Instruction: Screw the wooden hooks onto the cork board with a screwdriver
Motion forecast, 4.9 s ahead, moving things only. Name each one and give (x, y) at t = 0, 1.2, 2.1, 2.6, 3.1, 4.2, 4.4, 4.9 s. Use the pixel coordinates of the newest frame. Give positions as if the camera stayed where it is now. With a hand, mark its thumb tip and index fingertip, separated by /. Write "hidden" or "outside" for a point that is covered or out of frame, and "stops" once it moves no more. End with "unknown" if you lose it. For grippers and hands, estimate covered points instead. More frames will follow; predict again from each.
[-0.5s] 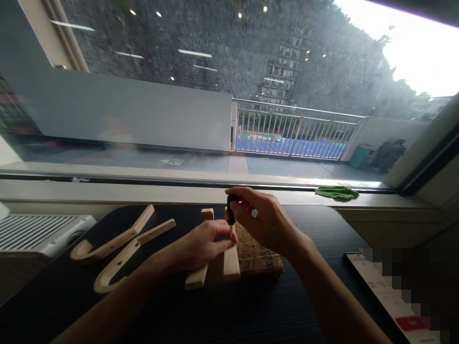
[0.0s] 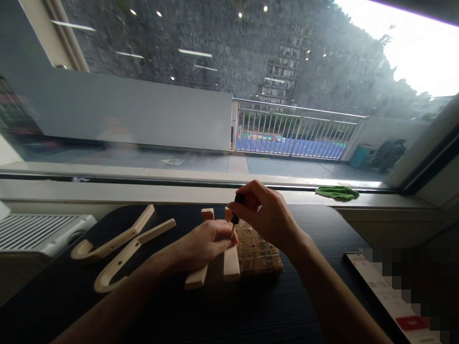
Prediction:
right hand: (232, 208)/(238, 199) (235, 210)/(223, 194) (234, 212)/(224, 197) (232, 213)/(228, 196) (226, 213)/(235, 205) (232, 212)/(227, 199) (227, 213)/(234, 204) (230, 212)/(227, 201)

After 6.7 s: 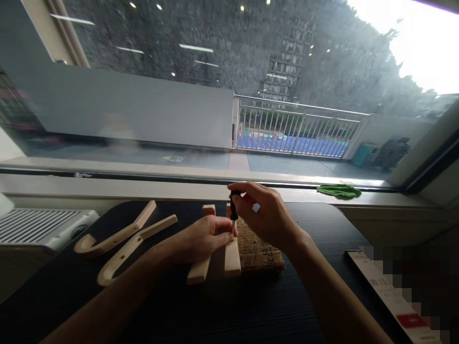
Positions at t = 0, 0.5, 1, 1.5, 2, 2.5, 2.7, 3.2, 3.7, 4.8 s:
right hand: (238, 199)/(228, 189) (232, 201)/(239, 195) (232, 203)/(218, 187) (234, 202)/(222, 188) (232, 206)/(226, 192) (231, 204)/(235, 192) (236, 205)/(225, 187) (230, 207)/(238, 199) (236, 203)/(237, 193) (236, 203)/(223, 190)

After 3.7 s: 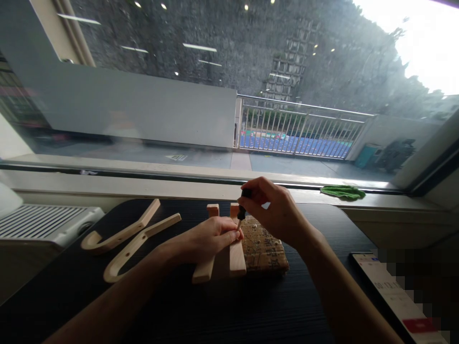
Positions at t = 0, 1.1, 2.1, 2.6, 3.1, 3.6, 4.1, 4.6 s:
right hand: (242, 202)/(243, 192) (242, 203)/(229, 189) (241, 201)/(238, 190) (244, 201)/(236, 188) (246, 201)/(237, 189) (239, 207)/(242, 190) (240, 203)/(236, 191) (244, 203)/(232, 190)

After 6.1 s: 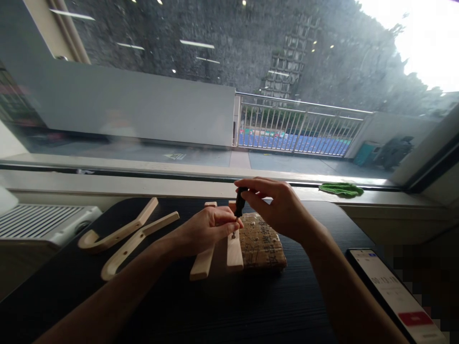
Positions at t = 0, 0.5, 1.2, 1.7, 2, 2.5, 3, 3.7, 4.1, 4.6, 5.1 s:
right hand: (248, 195)/(235, 185) (237, 202)/(236, 188) (237, 202)/(240, 191) (237, 197)/(239, 190) (240, 201)/(232, 186) (239, 198)/(232, 188) (248, 197)/(233, 187) (244, 198)/(232, 188) (236, 200)/(241, 190) (239, 200)/(233, 189) (242, 199)/(232, 188)

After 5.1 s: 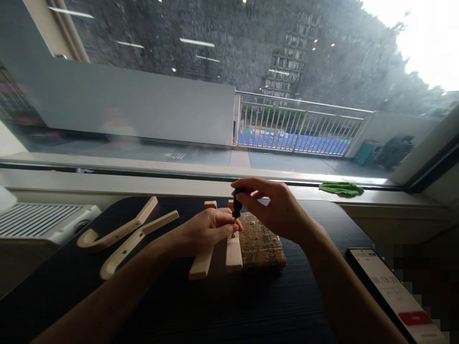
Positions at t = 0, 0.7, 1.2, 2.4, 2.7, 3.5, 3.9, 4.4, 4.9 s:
small black-handled screwdriver: (237, 205) (238, 205) (236, 205) (232, 195) stops
left hand: (240, 227)/(246, 235) (237, 226)/(243, 237) (240, 226)/(243, 236) (240, 211)/(242, 217) (238, 216)/(240, 221) (241, 211)/(243, 223) (241, 211)/(242, 222) (243, 209)/(245, 220) (243, 213)/(245, 225)
right hand: (242, 198)/(231, 187) (241, 198)/(228, 186) (233, 199)/(226, 187) (237, 192)/(221, 185) (235, 197)/(228, 187) (236, 194)/(234, 187) (239, 192)/(226, 183) (241, 192)/(230, 181) (237, 195)/(236, 187)

